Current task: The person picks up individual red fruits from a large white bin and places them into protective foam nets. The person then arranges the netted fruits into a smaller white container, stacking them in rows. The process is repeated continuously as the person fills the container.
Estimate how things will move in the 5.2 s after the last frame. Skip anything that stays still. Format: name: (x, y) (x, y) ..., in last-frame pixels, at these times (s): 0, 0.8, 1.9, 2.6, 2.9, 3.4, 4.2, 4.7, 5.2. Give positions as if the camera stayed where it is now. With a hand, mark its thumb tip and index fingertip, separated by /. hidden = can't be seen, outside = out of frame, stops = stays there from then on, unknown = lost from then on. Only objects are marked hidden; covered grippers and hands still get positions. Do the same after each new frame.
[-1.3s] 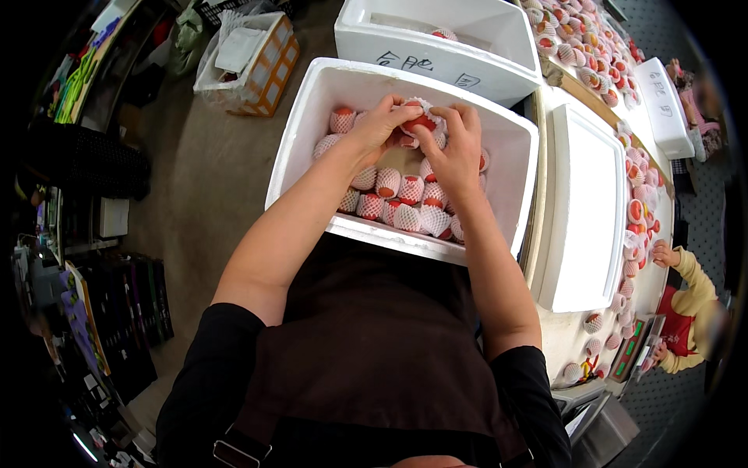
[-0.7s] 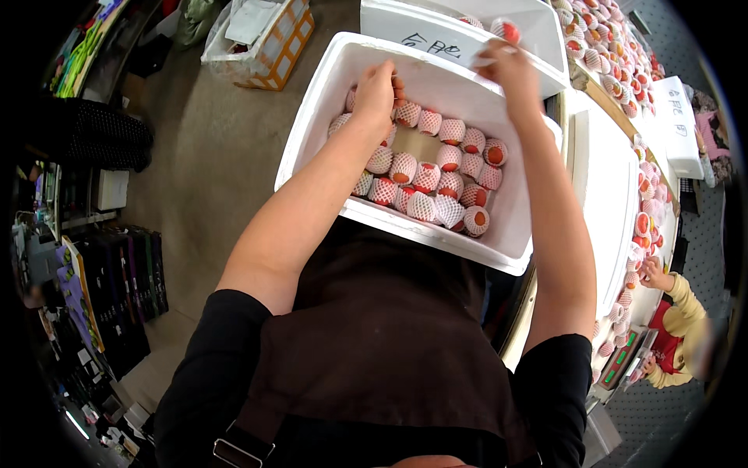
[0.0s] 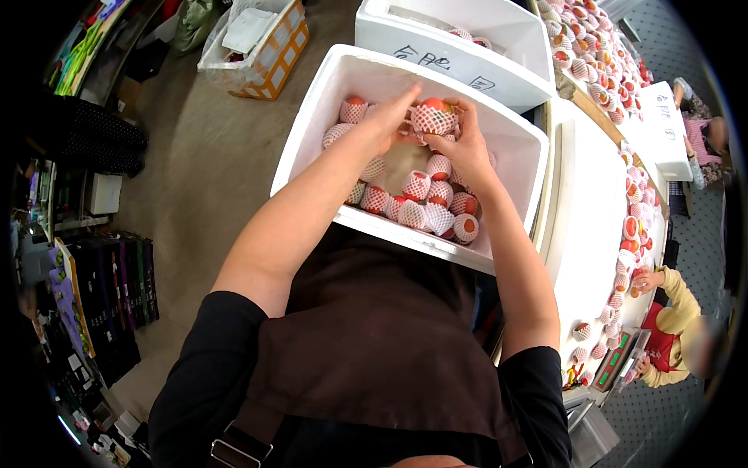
red tomato in white foam net: (434, 117) (427, 107) (445, 136) (444, 124) (465, 140) (635, 299) hidden hidden hidden
left hand: (415, 88)/(422, 99) (414, 82)/(432, 93) (447, 146)/(452, 121) (447, 138)/(441, 108) (431, 110)/(442, 125) (432, 109)/(437, 118) (420, 112)/(424, 115) (408, 105)/(409, 110) (428, 113)/(425, 117)
right hand: (426, 137)/(440, 107) (438, 141)/(441, 138) (462, 138)/(466, 133) (454, 140)/(457, 136) (450, 142)/(465, 118) (638, 309)/(632, 303) (604, 312)/(613, 301) (498, 195)/(496, 177) (433, 154)/(434, 143)

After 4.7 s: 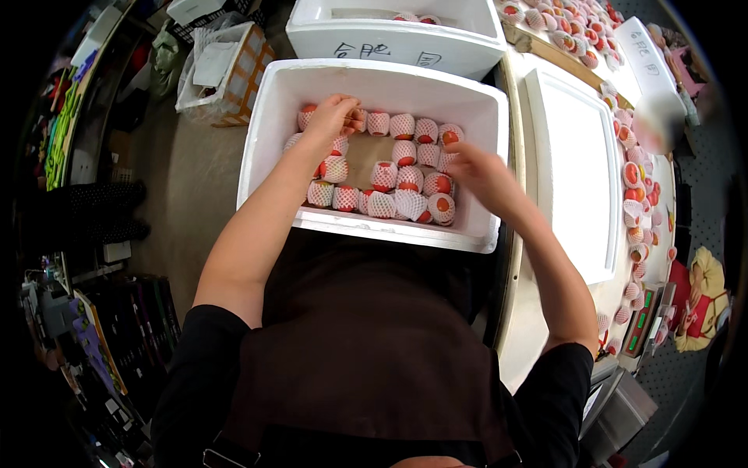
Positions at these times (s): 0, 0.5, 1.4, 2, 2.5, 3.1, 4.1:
red tomato in white foam net: (403, 153) (400, 145) (390, 112) (392, 111) (381, 103) hidden hidden
red tomato in white foam net: (427, 131) (427, 131) hidden hidden hidden hidden (391, 104)
left hand: (356, 99)/(360, 104) (376, 102)/(377, 107) (380, 102)/(387, 103) (372, 99)/(394, 97) (375, 87)/(380, 100) (333, 80)/(343, 89) (381, 100)/(388, 88)
right hand: (463, 167)/(458, 149) (396, 141)/(398, 130) (414, 103)/(415, 105) (421, 99)/(420, 101) (376, 115)/(394, 82) (385, 109)/(388, 105) (403, 97)/(403, 94)

